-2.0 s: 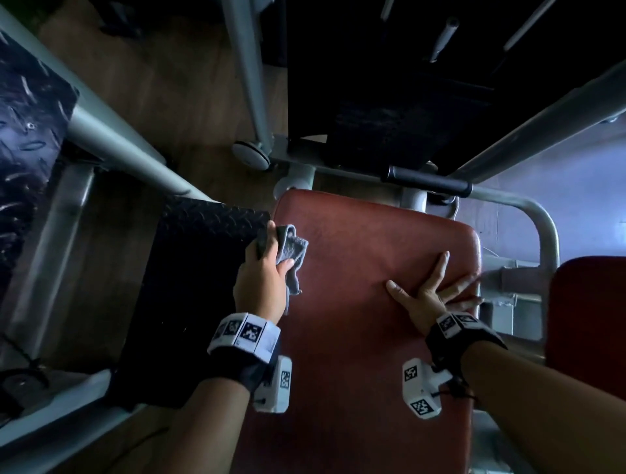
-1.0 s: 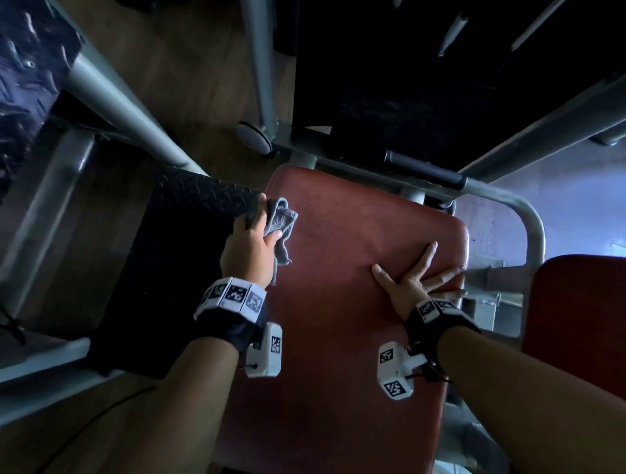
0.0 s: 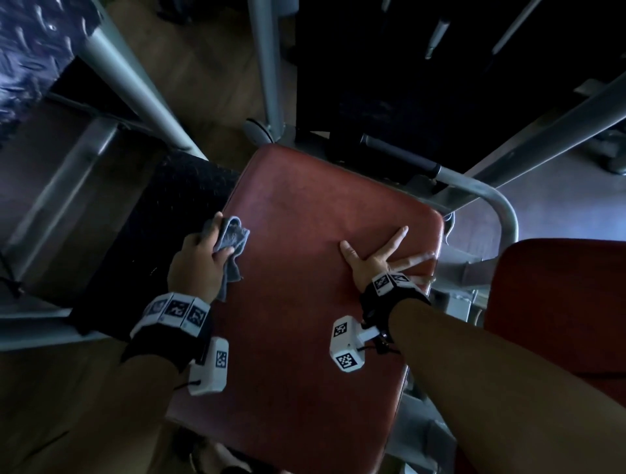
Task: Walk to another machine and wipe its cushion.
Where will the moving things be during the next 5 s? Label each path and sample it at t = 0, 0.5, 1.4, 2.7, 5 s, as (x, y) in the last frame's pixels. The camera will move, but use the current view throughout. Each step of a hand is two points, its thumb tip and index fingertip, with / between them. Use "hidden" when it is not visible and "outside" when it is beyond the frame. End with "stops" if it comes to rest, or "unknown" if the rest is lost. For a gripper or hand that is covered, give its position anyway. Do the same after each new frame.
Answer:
grey cleaning cloth: (229, 244) (232, 244) (223, 249) (198, 304) (219, 411)
left hand: (229, 247)/(217, 214) (232, 245)/(220, 211) (223, 248)/(212, 214) (201, 297)/(190, 260) (222, 414)/(172, 397)
right hand: (340, 236)/(407, 222) (341, 235)/(410, 224) (339, 234)/(410, 222) (347, 333)/(410, 313) (333, 349)/(413, 321)

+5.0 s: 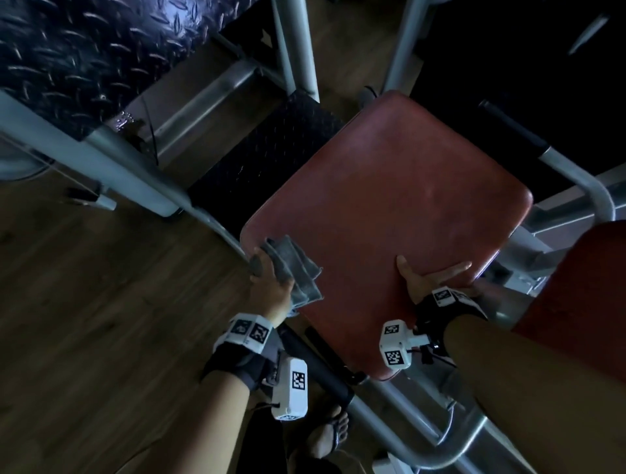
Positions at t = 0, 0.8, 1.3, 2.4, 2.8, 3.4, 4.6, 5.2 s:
grey cleaning cloth: (291, 271) (280, 259) (278, 258) (290, 255) (316, 243) (334, 247) (401, 343) (421, 317)
left hand: (290, 277)/(258, 251) (279, 260)/(251, 231) (276, 257)/(248, 227) (298, 255)/(277, 215) (328, 250)/(322, 202) (315, 220)/(320, 194) (279, 245)/(279, 206) (279, 242)/(279, 202)
right hand: (398, 256)/(475, 263) (397, 254)/(474, 261) (398, 254)/(474, 260) (398, 254)/(472, 260) (398, 252)/(471, 260) (405, 256)/(457, 259) (398, 344)/(425, 351) (434, 310)/(460, 315)

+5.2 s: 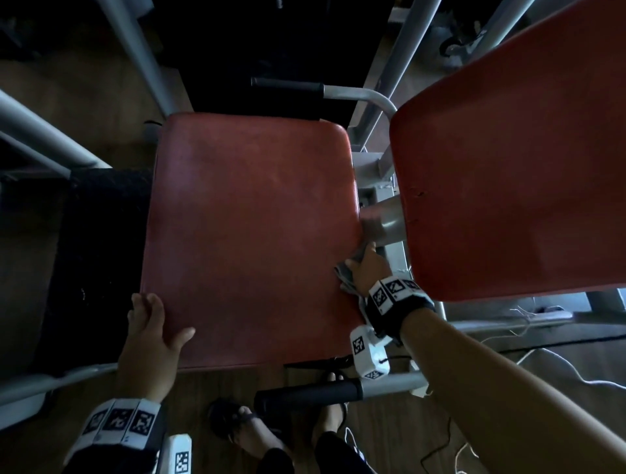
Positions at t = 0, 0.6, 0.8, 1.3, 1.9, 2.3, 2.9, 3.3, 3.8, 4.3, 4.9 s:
grey cleaning cloth: (350, 274) (345, 206) (342, 164) (343, 205) (354, 273) (351, 277) (327, 278) (299, 302) (309, 304) (303, 304) (307, 312)
right hand: (354, 261)/(371, 247) (346, 204)/(359, 184) (338, 162)/(349, 146) (341, 212)/(350, 175) (345, 280)/(374, 245) (331, 311)/(322, 269) (282, 304)/(294, 260) (294, 314)/(310, 250) (326, 282)/(336, 275) (311, 296)/(315, 291) (301, 304)/(293, 260)

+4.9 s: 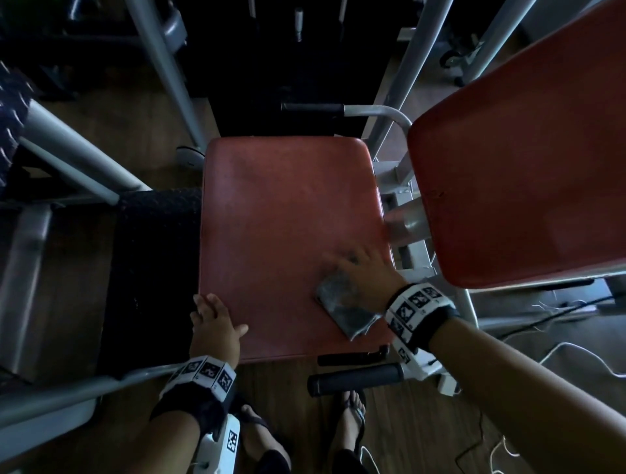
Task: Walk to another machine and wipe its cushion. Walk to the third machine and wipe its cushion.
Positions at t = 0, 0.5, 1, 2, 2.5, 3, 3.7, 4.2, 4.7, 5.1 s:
right hand: (341, 298)/(330, 260) (349, 324)/(342, 291) unknown

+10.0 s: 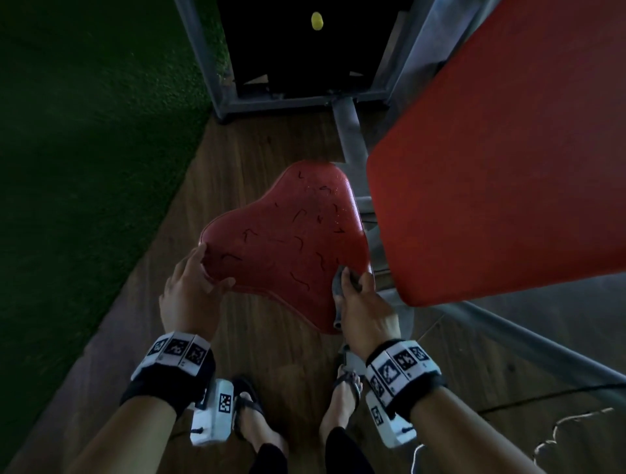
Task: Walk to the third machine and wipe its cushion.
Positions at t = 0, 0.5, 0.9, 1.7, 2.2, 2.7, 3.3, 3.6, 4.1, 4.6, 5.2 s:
grey cleaning cloth: (340, 290) (338, 289) (335, 272) (323, 265) (309, 297) (299, 279) (293, 242) (268, 255) (329, 269) (363, 288) (357, 262)
right hand: (339, 295)/(348, 266) (336, 296)/(340, 265) (331, 278)/(333, 250) (320, 273)/(321, 244) (309, 314)/(304, 282) (296, 293)/(296, 260) (290, 248)/(292, 223) (269, 272)/(265, 241) (330, 282)/(329, 256) (359, 284)/(379, 264) (354, 264)/(371, 241)

